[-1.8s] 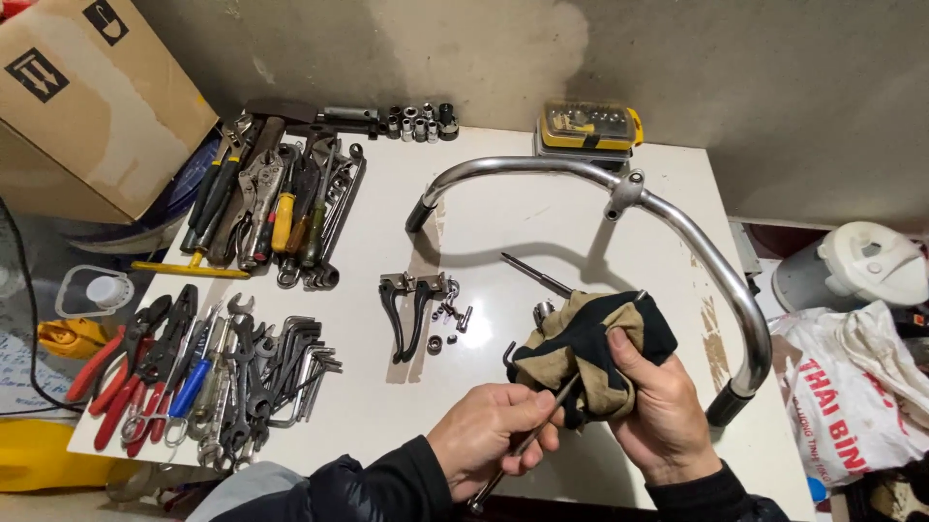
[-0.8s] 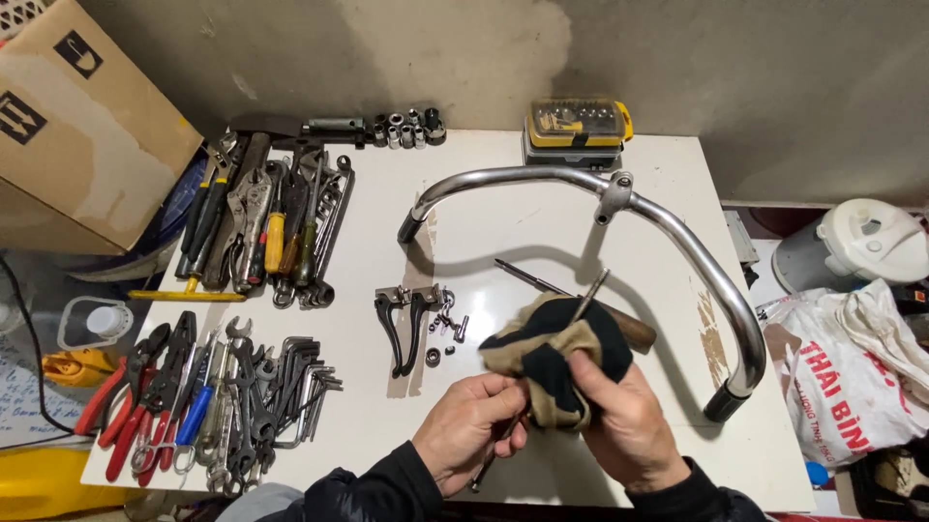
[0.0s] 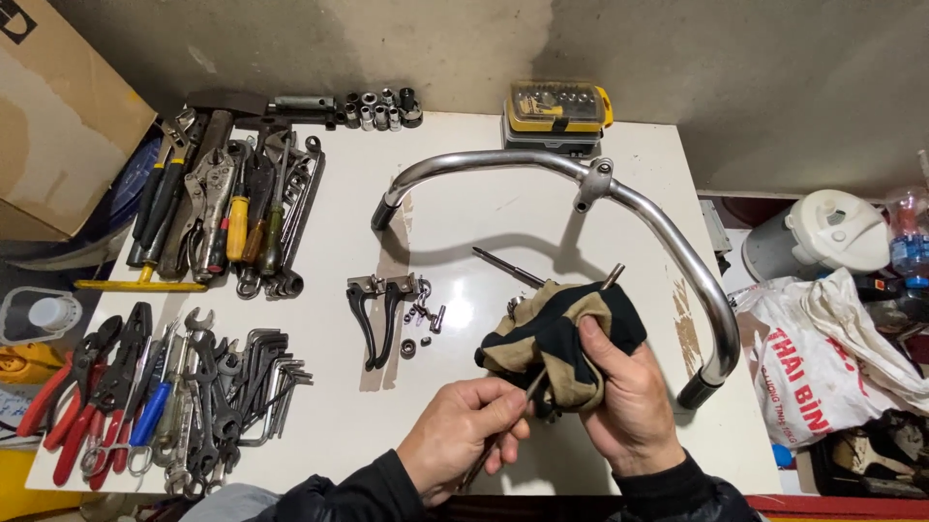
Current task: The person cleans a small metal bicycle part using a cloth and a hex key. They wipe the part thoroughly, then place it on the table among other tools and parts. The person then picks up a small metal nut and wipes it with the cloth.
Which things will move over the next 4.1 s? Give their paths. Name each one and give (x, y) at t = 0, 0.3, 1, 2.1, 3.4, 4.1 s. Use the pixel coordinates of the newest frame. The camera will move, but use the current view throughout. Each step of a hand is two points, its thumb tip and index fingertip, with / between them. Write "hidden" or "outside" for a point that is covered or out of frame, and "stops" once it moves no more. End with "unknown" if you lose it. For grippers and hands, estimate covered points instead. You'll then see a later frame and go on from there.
black and tan cloth: (563, 341) (563, 344) (561, 349) (566, 337) (589, 330) (588, 339)
long metal stem bolt: (540, 380) (542, 382) (541, 395) (533, 389) (537, 400) (544, 431)
left hand: (525, 395)/(526, 417) (532, 408)/(529, 419) (536, 419)/(534, 432) (530, 408)/(537, 424) (539, 433)/(539, 433) (542, 454)/(559, 469)
right hand: (587, 321)/(567, 294) (586, 323)/(563, 299) (584, 326)/(560, 305) (612, 313)/(575, 285) (628, 306)/(587, 284) (604, 316)/(594, 291)

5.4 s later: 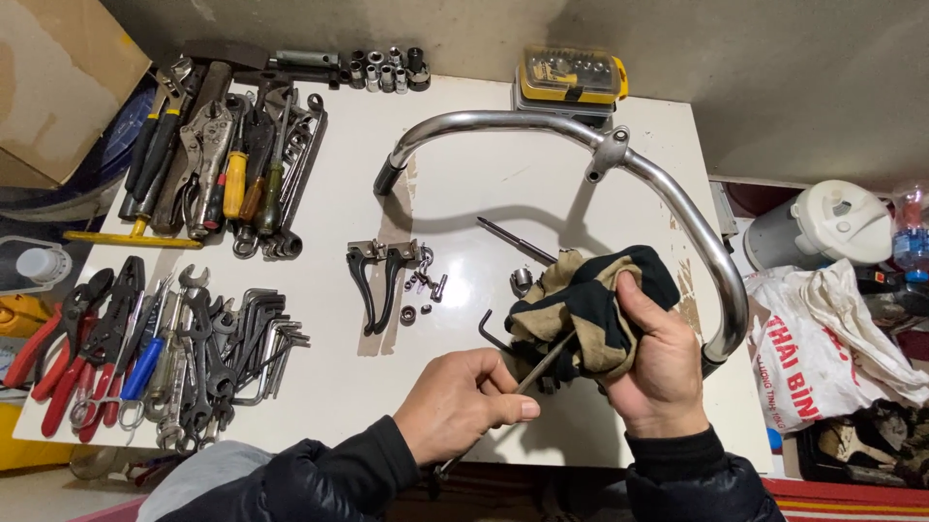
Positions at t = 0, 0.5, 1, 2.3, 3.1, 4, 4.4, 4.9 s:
black and tan cloth: (592, 312) (593, 310) (589, 307) (575, 312) (565, 319) (569, 319) (546, 326) (606, 300)
long metal stem bolt: (534, 374) (537, 371) (529, 367) (530, 366) (541, 356) (547, 364) (532, 340) (588, 324)
left hand: (538, 411)/(503, 405) (529, 392)/(529, 408) (533, 396)/(509, 392) (533, 384)/(522, 389) (536, 386)/(537, 398) (539, 396)/(538, 423) (528, 392)/(492, 381) (537, 400)/(548, 402)
right hand: (624, 277)/(606, 270) (626, 282)/(609, 258) (608, 283)/(592, 254) (592, 290)/(578, 263) (577, 299)/(561, 280) (592, 298)/(571, 277) (545, 313)/(536, 295) (636, 274)/(626, 249)

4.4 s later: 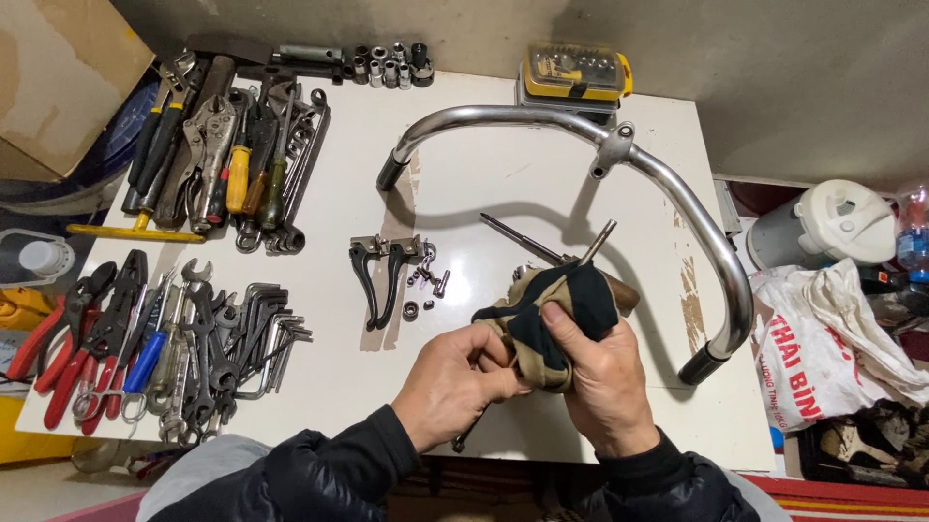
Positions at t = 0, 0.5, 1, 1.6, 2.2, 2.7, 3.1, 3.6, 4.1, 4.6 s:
black and tan cloth: (549, 320) (609, 296) (541, 322) (627, 289) (597, 297) (595, 302) (553, 323) (646, 290) (612, 297) (537, 323)
long metal stem bolt: (534, 335) (590, 319) (574, 277) (599, 307) (603, 300) (586, 298) (584, 282) (613, 304) (595, 313) (576, 287)
left hand: (530, 388)/(494, 376) (539, 395)/(550, 397) (523, 361)/(527, 389) (534, 379)/(520, 389) (533, 365)/(536, 388) (525, 363)/(492, 362) (530, 377)/(509, 377) (530, 364)/(541, 364) (525, 359)/(535, 387) (510, 335)/(505, 360)
right hand: (547, 308)/(539, 290) (639, 270)/(629, 244) (547, 312)/(536, 290) (650, 271)/(642, 253) (620, 281)/(585, 249) (606, 283)/(589, 257) (557, 318)/(552, 307) (673, 266)/(679, 242) (641, 274)/(626, 249) (539, 322)/(530, 295)

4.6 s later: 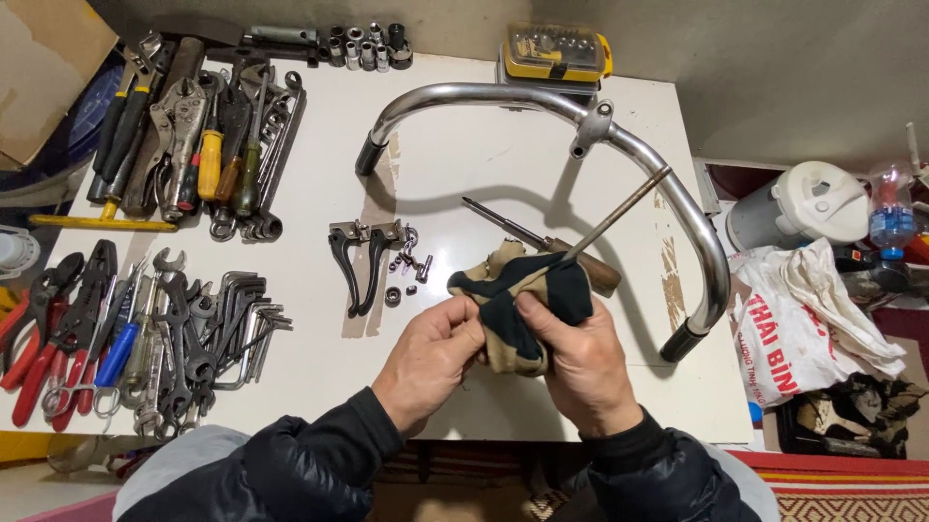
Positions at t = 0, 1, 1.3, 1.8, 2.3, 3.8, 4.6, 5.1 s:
black and tan cloth: (520, 302) (585, 283) (580, 287) (573, 289) (569, 290) (584, 283) (594, 283) (593, 284)
long metal stem bolt: (557, 265) (563, 299) (560, 306) (552, 316) (546, 311) (549, 313) stops
left hand: (493, 316)/(489, 340) (514, 340)/(521, 357) (518, 348)/(514, 370) (519, 353)/(526, 378) (522, 360)/(496, 372) (513, 351)/(512, 365) (517, 346)/(524, 372) (515, 348)/(515, 358)
right hand: (521, 300)/(512, 274) (603, 260)/(601, 240) (601, 262)/(595, 241) (593, 264)/(581, 237) (585, 264)/(569, 245) (606, 260)/(605, 239) (618, 257)/(602, 233) (617, 262)/(611, 238)

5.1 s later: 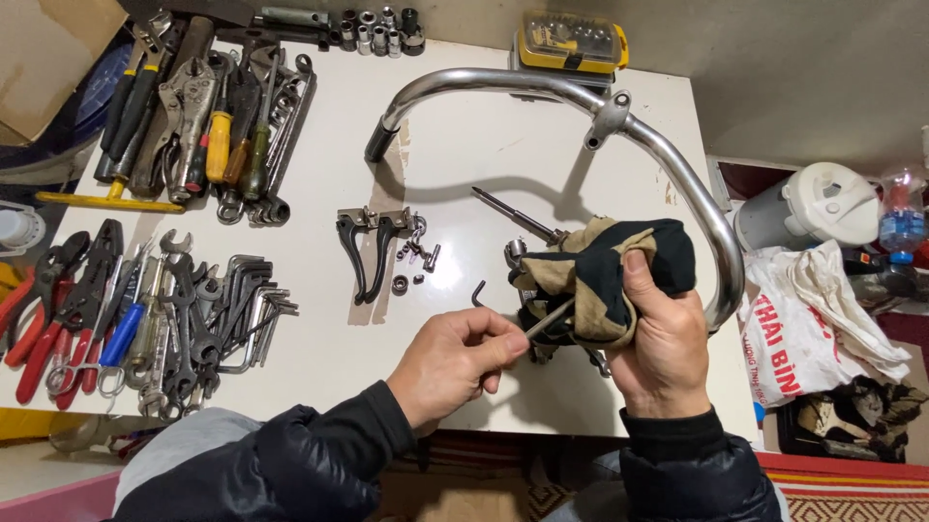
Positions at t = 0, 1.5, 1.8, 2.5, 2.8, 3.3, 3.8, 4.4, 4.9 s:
black and tan cloth: (607, 277) (607, 279) (605, 280) (604, 282) (604, 282) (624, 272) (624, 288) (628, 281) (587, 286)
left hand: (525, 340)/(524, 350) (522, 339)/(528, 349) (525, 344)/(516, 349) (524, 337)/(528, 363) (529, 346)/(522, 353) (523, 343)/(532, 367) (503, 331)/(498, 341) (514, 336)/(513, 343) (523, 342)/(529, 352)
right hand: (633, 255)/(626, 231) (630, 256)/(623, 236) (626, 255)/(622, 240) (626, 257)/(620, 237) (627, 258)/(617, 236) (650, 251)/(641, 225) (627, 265)/(618, 266) (648, 240)/(639, 246) (614, 259)/(605, 244)

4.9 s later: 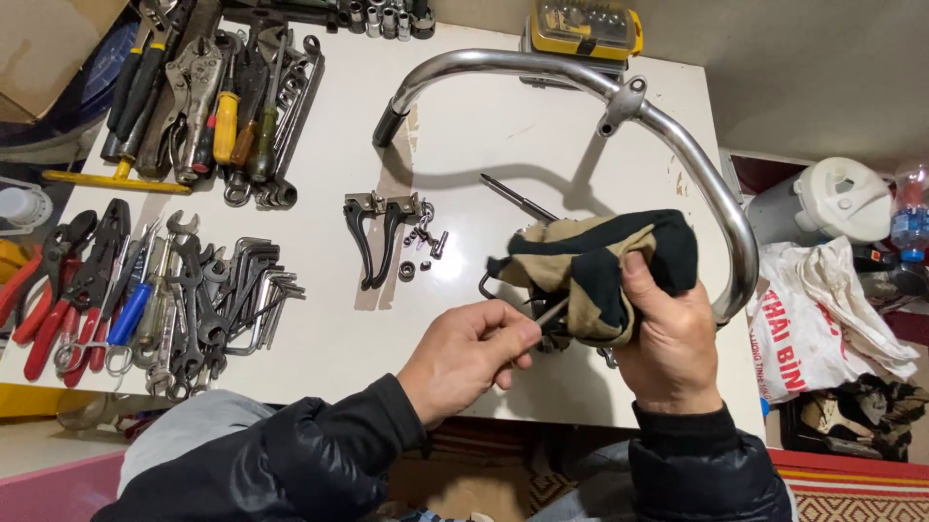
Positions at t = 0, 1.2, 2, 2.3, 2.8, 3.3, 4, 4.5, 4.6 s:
black and tan cloth: (599, 273) (626, 265) (610, 267) (619, 265) (569, 281) (571, 285) (531, 371) (530, 381) (542, 325)
long metal stem bolt: (568, 302) (602, 279) (609, 267) (606, 269) (596, 249) (598, 257) (509, 333) (527, 371) (536, 335)
left hand: (532, 329)/(537, 340) (539, 337)/(541, 334) (529, 331)/(538, 333) (524, 322)/(530, 319) (528, 324)/(534, 329) (528, 331)/(525, 323) (494, 318)/(516, 294) (481, 336)/(484, 314) (461, 302)/(462, 305)
right hand: (629, 246)/(620, 230) (654, 240)/(656, 229) (630, 244)/(631, 230) (650, 238)/(651, 220) (582, 261)/(584, 240) (570, 257)/(566, 244) (504, 362)/(536, 365) (530, 346)/(502, 323) (581, 269)/(555, 270)

